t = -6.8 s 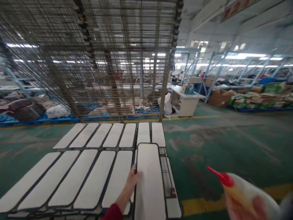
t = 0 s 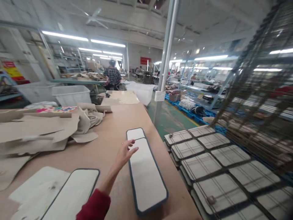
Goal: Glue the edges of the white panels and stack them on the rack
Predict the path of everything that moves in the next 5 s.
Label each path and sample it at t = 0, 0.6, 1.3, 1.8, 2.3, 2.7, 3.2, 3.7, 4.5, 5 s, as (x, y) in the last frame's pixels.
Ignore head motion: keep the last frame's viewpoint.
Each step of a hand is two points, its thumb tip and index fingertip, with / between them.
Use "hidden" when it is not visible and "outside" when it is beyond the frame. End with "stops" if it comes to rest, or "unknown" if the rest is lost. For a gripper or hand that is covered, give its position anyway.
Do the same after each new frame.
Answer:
white panel with dark border: (146, 174) (147, 165) (186, 180) outside outside outside (215, 215) (212, 210) (208, 192) (204, 188)
left hand: (137, 147)/(137, 141) (136, 142)/(136, 134) (176, 170)/(176, 168) outside outside outside outside outside (252, 185)/(233, 181) (250, 180)/(238, 180)

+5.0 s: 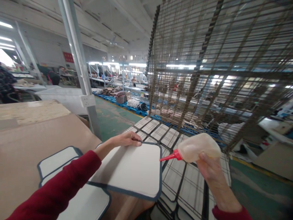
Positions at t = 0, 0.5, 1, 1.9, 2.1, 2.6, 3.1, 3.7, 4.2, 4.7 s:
glue bottle with red nozzle: (197, 149) (195, 150) (194, 151) (198, 152) (196, 147) (191, 141) (189, 140) (185, 143) (183, 145) (182, 146)
white panel with dark border: (126, 169) (126, 165) (126, 162) (125, 164) (130, 164) (131, 165) (127, 168) (126, 171) (126, 170) (130, 168)
left hand: (144, 145)/(142, 149) (142, 143)/(141, 147) (139, 140)/(137, 144) (136, 136)/(135, 139) (136, 137)/(134, 139) (133, 138)/(132, 143) (133, 139)/(132, 144) (132, 139)/(131, 143) (134, 137)/(133, 140) (135, 134)/(134, 136)
right hand: (199, 150)/(198, 144) (198, 152)/(196, 139) (197, 153)/(193, 140) (198, 153)/(206, 145) (197, 148)/(205, 140) (191, 141)/(198, 135) (189, 141)/(195, 135) (185, 142)/(190, 136) (184, 145)/(190, 136) (182, 147)/(187, 137)

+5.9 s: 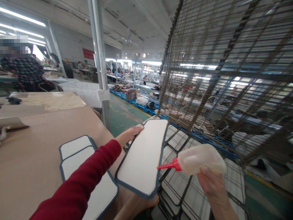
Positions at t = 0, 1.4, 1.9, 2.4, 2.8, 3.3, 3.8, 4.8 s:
glue bottle with red nozzle: (199, 160) hidden (204, 169) (185, 171) (187, 165) (186, 169) (213, 179) (228, 161)
white panel with dark border: hidden (143, 146) (147, 142) (148, 133) (163, 145) (171, 149) (157, 153) (153, 156)

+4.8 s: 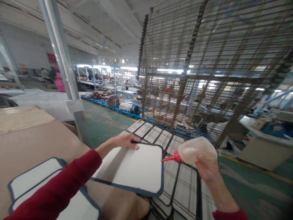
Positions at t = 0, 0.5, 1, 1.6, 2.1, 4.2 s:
glue bottle with red nozzle: (195, 151) (196, 155) (194, 156) (194, 157) (193, 158) (177, 150)
white panel with dark border: (133, 163) (129, 165) (127, 164) (124, 161) (121, 164) (123, 164)
right hand: (198, 154)/(199, 142) (200, 157)/(198, 141) (198, 160)/(196, 146) (196, 161)/(196, 147) (193, 160)/(200, 151) (175, 154)/(183, 149)

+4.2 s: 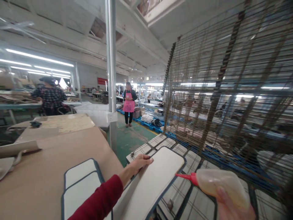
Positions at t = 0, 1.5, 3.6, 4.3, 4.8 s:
glue bottle with red nozzle: (219, 185) (212, 186) (203, 207) hidden hidden
white panel with dark border: (149, 183) (150, 196) (148, 176) (157, 192) (165, 162)
left hand: (155, 161)/(154, 163) (156, 158)/(152, 157) (151, 149)/(146, 150) (158, 156)/(154, 155) (154, 166)/(154, 159)
right hand: (216, 190)/(228, 185) (213, 188)/(218, 178) (209, 205)/(206, 186) unknown

